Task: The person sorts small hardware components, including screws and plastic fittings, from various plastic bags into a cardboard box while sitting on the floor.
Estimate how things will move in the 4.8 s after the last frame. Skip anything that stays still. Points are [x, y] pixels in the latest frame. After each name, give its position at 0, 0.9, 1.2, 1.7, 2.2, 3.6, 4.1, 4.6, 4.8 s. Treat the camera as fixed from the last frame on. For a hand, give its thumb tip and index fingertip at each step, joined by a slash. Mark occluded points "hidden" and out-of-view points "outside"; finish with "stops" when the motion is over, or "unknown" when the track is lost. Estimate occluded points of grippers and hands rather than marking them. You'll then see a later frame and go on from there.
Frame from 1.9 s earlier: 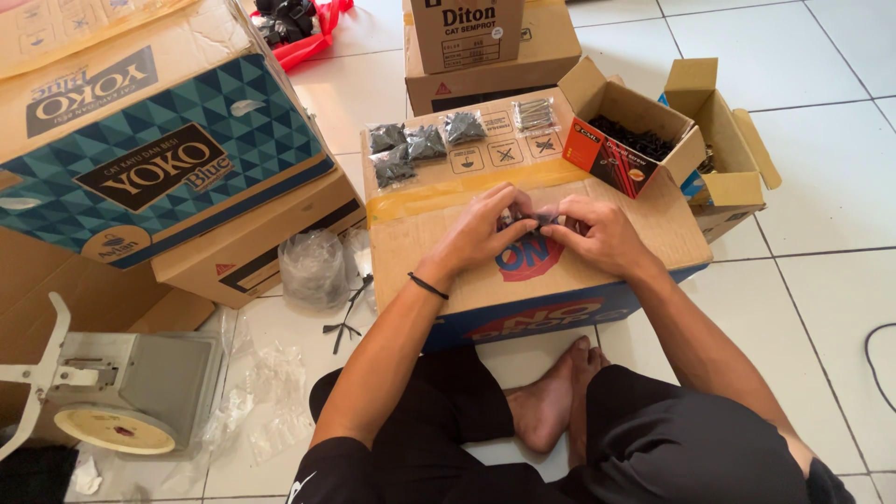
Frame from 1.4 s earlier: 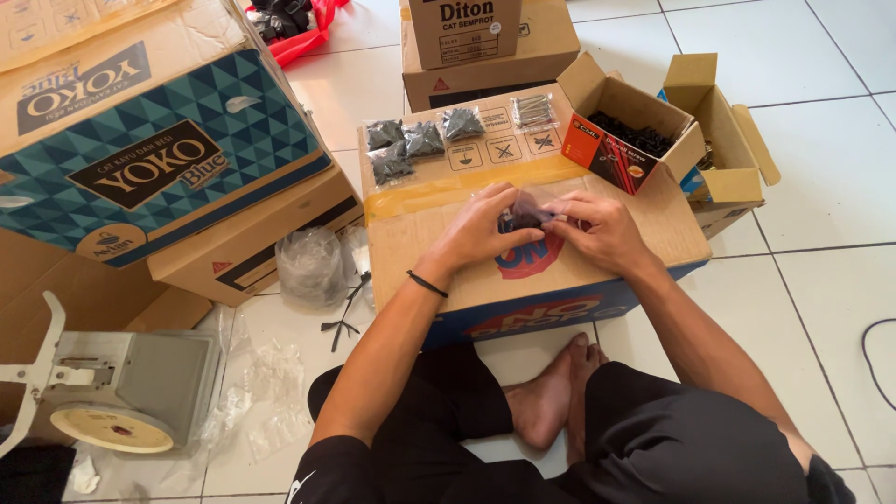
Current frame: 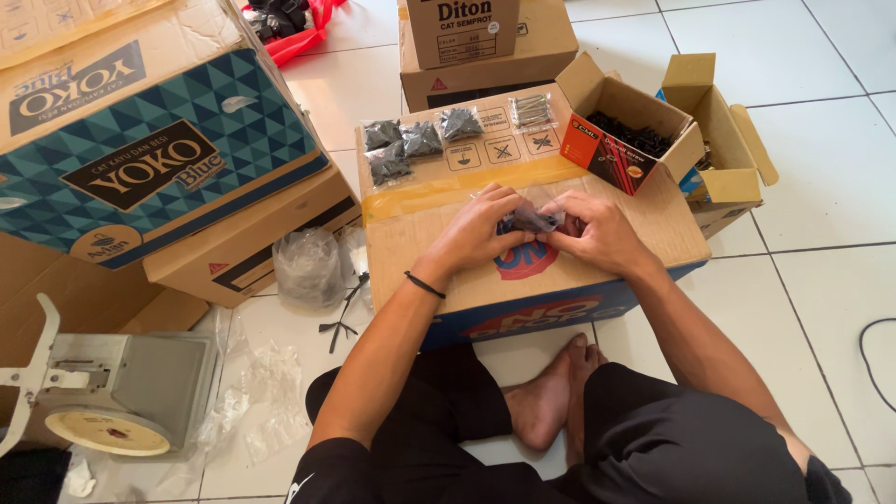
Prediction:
right hand: [540, 236]/[539, 212] [543, 233]/[541, 213] [540, 231]/[542, 215] [540, 231]/[540, 209] [540, 239]/[542, 202] [594, 139]/[611, 134] [594, 139]/[610, 138] [598, 134]/[616, 138] [608, 129]/[619, 134]

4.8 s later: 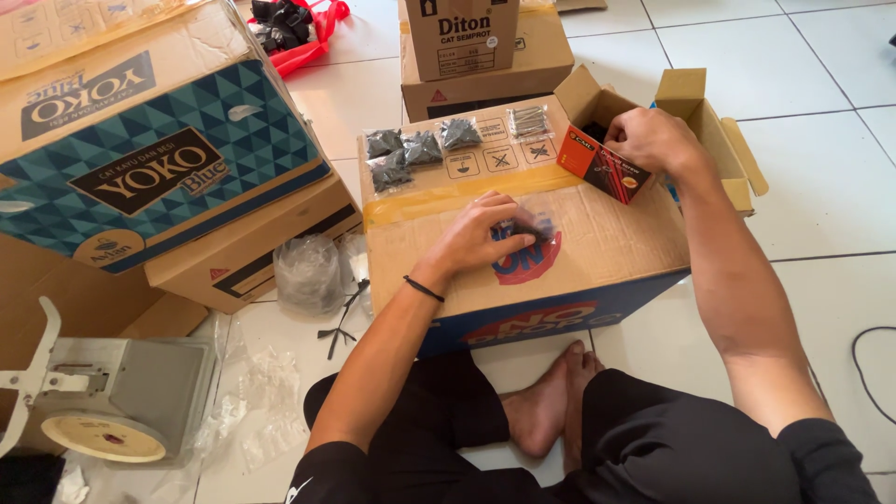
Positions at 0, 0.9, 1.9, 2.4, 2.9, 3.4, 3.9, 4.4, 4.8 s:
black screw: hidden [601, 128] [550, 193] [548, 199] [545, 205] [543, 212] [532, 200] hidden hidden
left hand: [533, 242]/[536, 227] [528, 235]/[526, 219] [528, 239]/[525, 214] [527, 235]/[525, 212] [516, 238]/[523, 214] [527, 236]/[525, 214] [531, 245]/[512, 222] stops
right hand: [602, 141]/[612, 146] [619, 129]/[613, 130] [549, 200]/[549, 188] [528, 262]/[501, 243] [526, 242]/[515, 230] [547, 221]/[542, 215] [546, 199]/[537, 200] [541, 206]/[537, 203] [541, 220]/[522, 197]

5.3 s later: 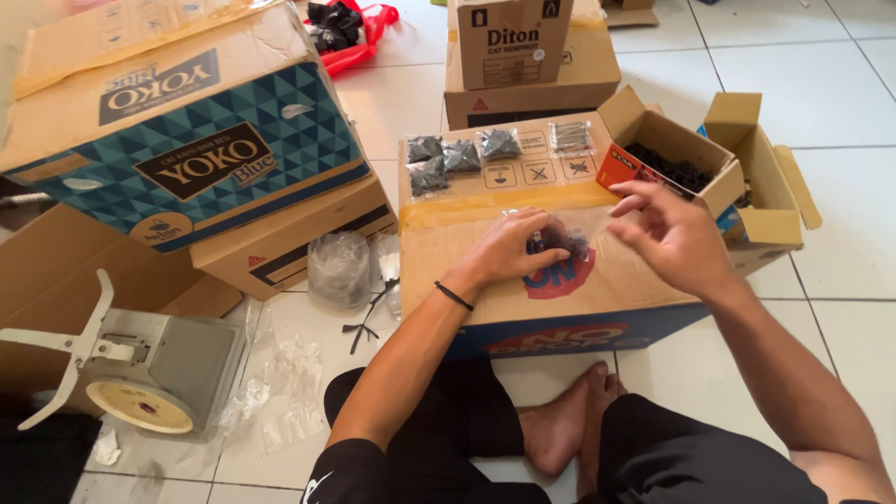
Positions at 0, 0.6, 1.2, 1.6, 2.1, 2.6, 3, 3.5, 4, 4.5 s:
right hand: [610, 227]/[611, 192] [572, 260]/[572, 234] [576, 260]/[576, 235] [578, 259]/[578, 231] [685, 139]/[682, 127] [662, 164]/[668, 142] [668, 167]/[660, 140] [676, 169]/[672, 161] [688, 171]/[690, 179] [690, 174]/[684, 177]

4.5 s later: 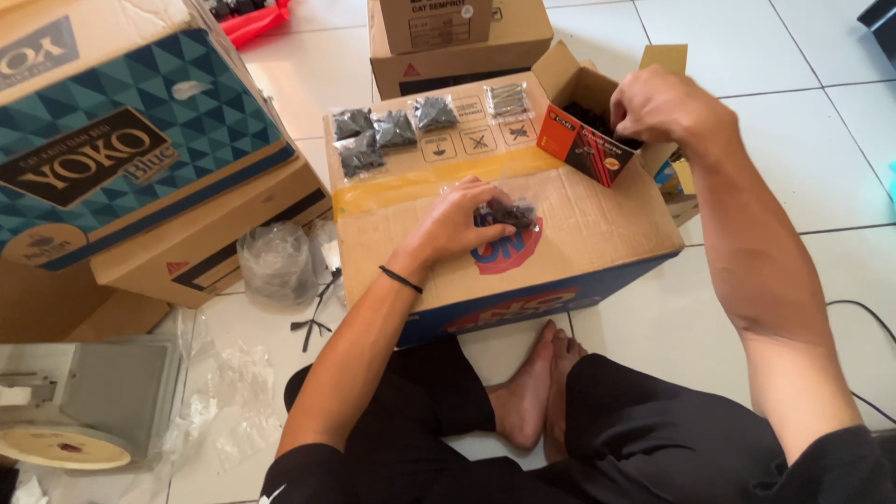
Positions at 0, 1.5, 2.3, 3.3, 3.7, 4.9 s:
left hand: [512, 231]/[509, 209] [504, 218]/[502, 190] [501, 218]/[499, 199] stops
right hand: [623, 132]/[618, 135] [523, 265]/[525, 259] [554, 113]/[558, 111] [591, 144]/[583, 127] [594, 138]/[589, 116] [612, 131]/[613, 135]

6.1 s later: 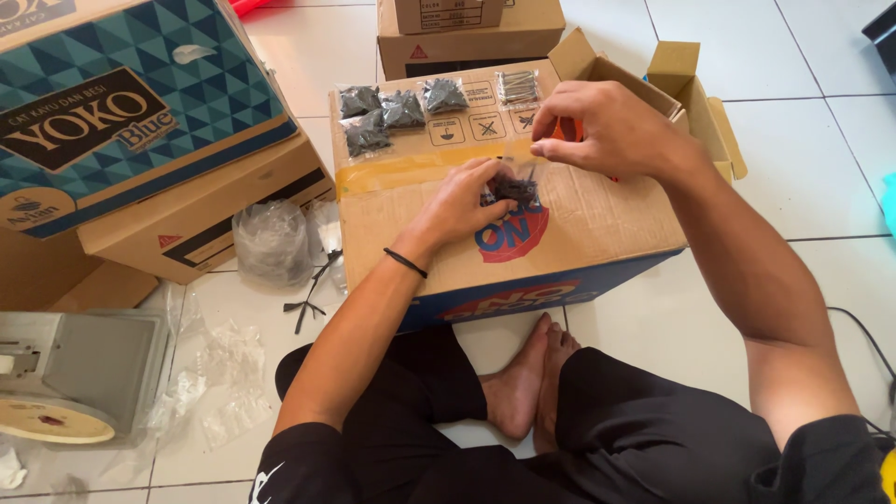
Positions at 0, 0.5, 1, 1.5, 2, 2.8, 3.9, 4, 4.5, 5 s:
black screw: [533, 164] [472, 151] [469, 152] [517, 137] hidden hidden hidden hidden hidden hidden
left hand: [509, 207]/[512, 184] [511, 213]/[510, 183] [518, 215]/[515, 185] [514, 211]/[507, 191] [512, 209]/[511, 187] [521, 197]/[512, 182] [519, 200]/[516, 185] [520, 201]/[518, 185] [519, 197]/[517, 181] [520, 186]/[517, 184]
right hand: [535, 152]/[540, 144] [498, 146]/[487, 133] [475, 153]/[480, 147] [532, 136]/[533, 138] [547, 166]/[564, 165] [519, 206]/[525, 191] [525, 201]/[524, 182] [526, 199]/[536, 194] [527, 196]/[537, 196] [534, 188]/[532, 181]

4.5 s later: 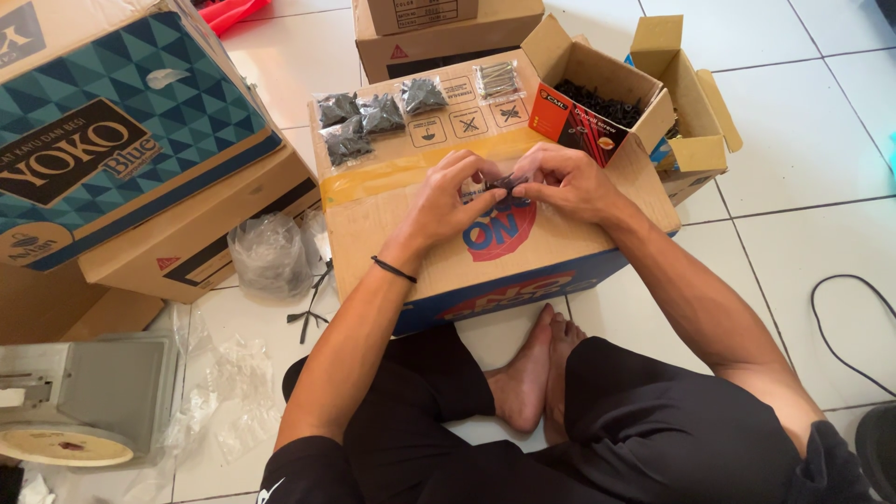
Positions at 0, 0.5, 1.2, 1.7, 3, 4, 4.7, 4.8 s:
left hand: [504, 191]/[500, 175] [502, 180]/[499, 178] [507, 200]/[500, 178] [506, 199]/[496, 180] [510, 207]/[486, 191] [497, 209]/[488, 192] stops
right hand: [512, 189]/[522, 188] [519, 180]/[516, 173] [514, 188]/[509, 173] [507, 198]/[522, 193] [511, 203]/[508, 180] stops

